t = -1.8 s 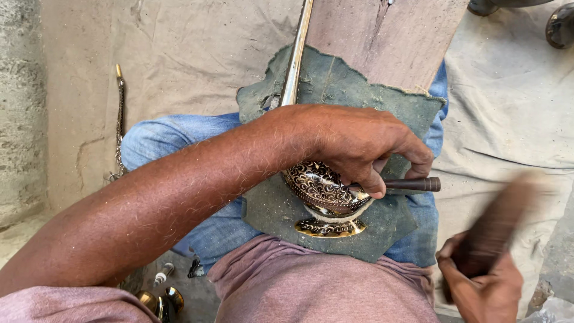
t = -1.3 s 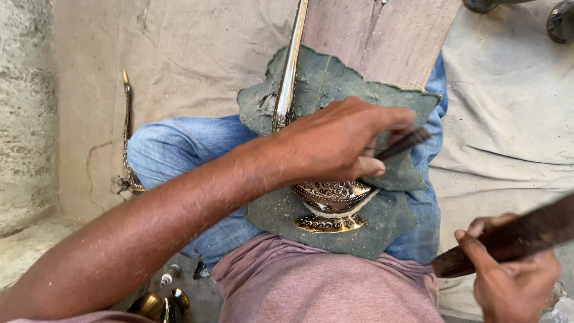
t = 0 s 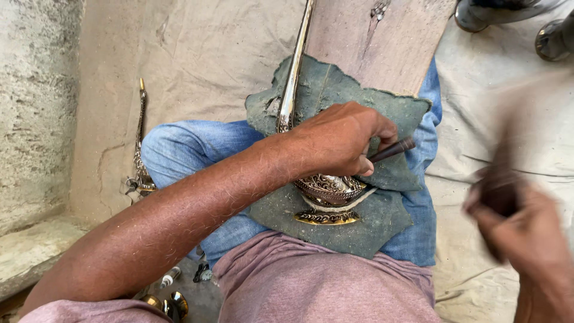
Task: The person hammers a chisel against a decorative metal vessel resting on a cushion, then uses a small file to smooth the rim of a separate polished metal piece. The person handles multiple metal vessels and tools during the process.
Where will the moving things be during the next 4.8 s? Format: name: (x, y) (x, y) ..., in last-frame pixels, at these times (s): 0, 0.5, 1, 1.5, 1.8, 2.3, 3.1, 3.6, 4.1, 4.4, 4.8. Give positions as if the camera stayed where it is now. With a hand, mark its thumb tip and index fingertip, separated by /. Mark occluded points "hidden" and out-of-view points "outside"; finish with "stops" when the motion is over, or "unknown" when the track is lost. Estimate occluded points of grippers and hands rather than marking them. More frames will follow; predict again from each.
engraved brass swan figurine: (318, 183) (318, 183) (318, 183) (318, 183) (308, 144) (350, 138) (336, 150) (349, 173) stops
small dark-handled chisel: (386, 153) (232, 56) (298, 67) (280, 47) (294, 45) (334, 35) (349, 50) (355, 93) (366, 116) (366, 117) (367, 107)
dark wooden mallet stick: (504, 170) (411, 223) (411, 182) (411, 182) (411, 182) (411, 182) (411, 182) (415, 205) (486, 220) (547, 205) outside
left hand: (367, 174)/(391, 143) (246, 58)/(245, 45) (296, 71)/(308, 72) (292, 46)/(289, 42) (308, 55)/(300, 51) (372, 28)/(368, 30) (371, 46)/(364, 34) (354, 118)/(364, 82) (364, 146)/(372, 102) (367, 144)/(366, 100) (364, 135)/(365, 91)
right hand: (463, 208)/(473, 190) (420, 226)/(433, 200) (392, 165)/(415, 150) (387, 159)/(399, 151) (346, 190)/(363, 164) (338, 201)/(361, 176) (358, 207)/(378, 171) (401, 233)/(428, 186) (446, 240)/(466, 212) (477, 228)/(513, 199) (513, 195)/(524, 191)

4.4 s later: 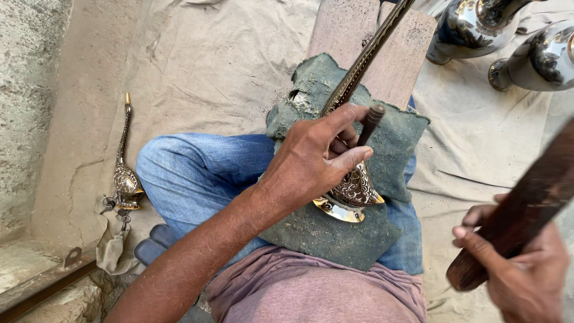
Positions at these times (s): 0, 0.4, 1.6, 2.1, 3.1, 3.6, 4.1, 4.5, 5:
small dark-handled chisel: (366, 131) (365, 122) (369, 137) (371, 139) (373, 142) (376, 143) (379, 145) (382, 145) (384, 144)
dark wooden mallet stick: (520, 208) (528, 118) (495, 105) (513, 106) (459, 156) (464, 154) (486, 147) (465, 159) (489, 150)
left hand: (367, 155)/(366, 115) (363, 148)/(363, 108) (369, 158)/(369, 119) (370, 161)/(371, 121) (368, 162)/(380, 120) (371, 164)/(387, 124) (372, 165)/(391, 125) (371, 165)/(395, 124) (372, 163)/(399, 123)
right hand: (462, 233)/(490, 205) (485, 204)/(494, 200) (499, 157)/(509, 132) (496, 164)/(500, 144) (484, 181)/(495, 154) (487, 184)/(496, 169) (482, 192)/(487, 164) (479, 190)/(488, 166) (479, 191)/(490, 172)

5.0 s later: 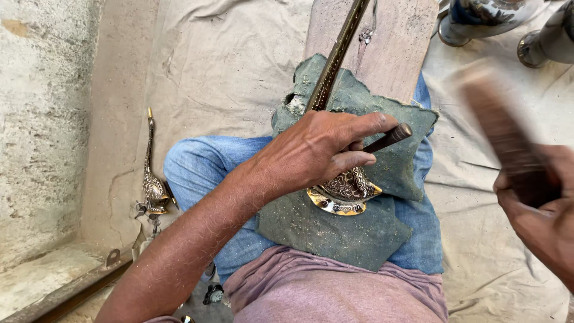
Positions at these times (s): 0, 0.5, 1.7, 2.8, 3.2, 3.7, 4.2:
engraved brass swan figurine: (346, 183) (346, 183) (346, 183) (346, 183) (346, 183) (325, 164) (322, 166)
small dark-handled chisel: (382, 143) (384, 143) (344, 123) (357, 127) (311, 73) (313, 75) (315, 69)
dark wooden mallet stick: (507, 139) (539, 129) (549, 183) (472, 115) (436, 218) (414, 231) (397, 236)
left hand: (371, 162)/(395, 120) (372, 163)/(398, 116) (354, 144)/(347, 110) (359, 146)/(355, 113) (336, 78)/(320, 65) (341, 68)/(340, 61) (340, 65)/(339, 63)
right hand: (500, 184)/(511, 163) (500, 183)/(508, 177) (525, 145)/(529, 143) (530, 151)/(510, 118) (420, 223)/(442, 190) (406, 221)/(423, 195) (408, 219)/(404, 210)

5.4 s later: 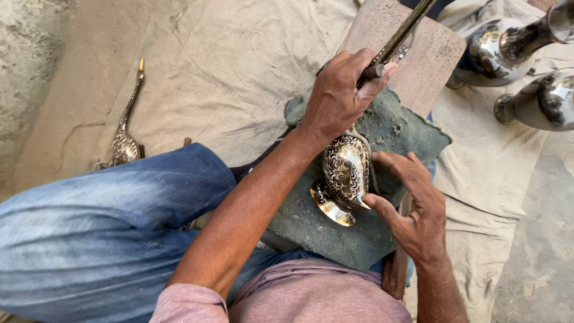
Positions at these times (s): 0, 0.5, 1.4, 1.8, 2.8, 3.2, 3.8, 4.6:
engraved brass swan figurine: (346, 157) (355, 187) stops
small dark-handled chisel: (370, 74) (374, 100) (400, 142) (401, 145) (364, 128) (363, 144) (379, 156) (381, 154)
dark wooden mallet stick: (399, 247) (403, 242) (505, 176) (511, 166) (501, 183) (541, 153) (524, 130) (534, 147)
left hand: (392, 75)/(374, 70) (353, 117)/(367, 98) (386, 165)/(406, 125) (384, 167)/(409, 128) (370, 156)/(372, 109) (364, 170)/(365, 125) (376, 178)/(383, 140) (378, 179)/(388, 135)
right hand: (369, 195)/(380, 159) (402, 225)/(415, 188) (464, 222)/(481, 211) (480, 220)/(495, 229) (479, 206)/(493, 186) (500, 225)/(512, 194) (551, 209)/(561, 177) (563, 207)/(570, 180)

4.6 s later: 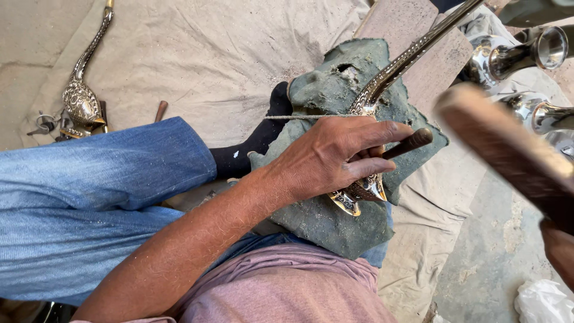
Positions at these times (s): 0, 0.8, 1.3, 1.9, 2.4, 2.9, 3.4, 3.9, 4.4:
small dark-handled chisel: (401, 147) (407, 151) (407, 155) (409, 157) (409, 160) (409, 162) (409, 162) (402, 123) (407, 132)
dark wooden mallet stick: (513, 157) (569, 204) (515, 185) (554, 228) (565, 206) (508, 192) (504, 190) (537, 129) (545, 133)
left hand: (392, 172)/(413, 129) (393, 174)/(420, 134) (393, 175)/(423, 140) (394, 177)/(426, 141) (394, 178)/(432, 141) (397, 179)/(439, 143) (400, 177)/(436, 144) (396, 150)/(407, 112) (396, 156)/(411, 120)
right hand: (526, 211)/(536, 189) (528, 209)/(535, 189) (527, 210)/(533, 195) (527, 212)/(551, 193) (525, 215)/(545, 193) (524, 220)/(538, 194) (518, 230)/(537, 198) (522, 192)/(528, 175) (497, 157)/(506, 136)

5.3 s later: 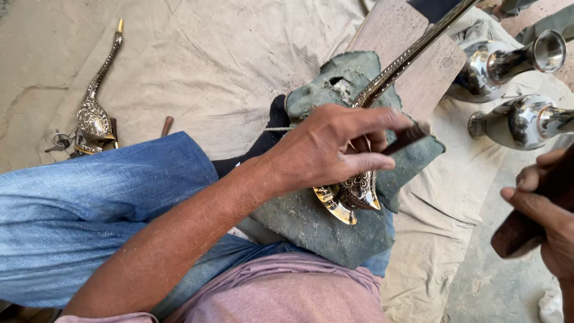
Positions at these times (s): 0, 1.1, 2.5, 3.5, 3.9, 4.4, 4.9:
small dark-handled chisel: (402, 141) (408, 157) (412, 163) (414, 168) (418, 170) (418, 172) (423, 155)
dark wooden mallet stick: (538, 211) (538, 185) outside outside outside outside (549, 256)
left hand: (388, 168)/(407, 124) (393, 177)/(428, 139) (395, 183)/(436, 150) (396, 187)/(444, 151) (394, 188)/(443, 154) (397, 187)/(443, 154) (406, 177)/(442, 139)
right hand: (512, 192)/(538, 169) (554, 232)/(553, 229) (525, 232)/(542, 217) (520, 225)/(541, 219) (532, 230)/(563, 213) (519, 235)/(552, 217) (497, 242)/(534, 210)

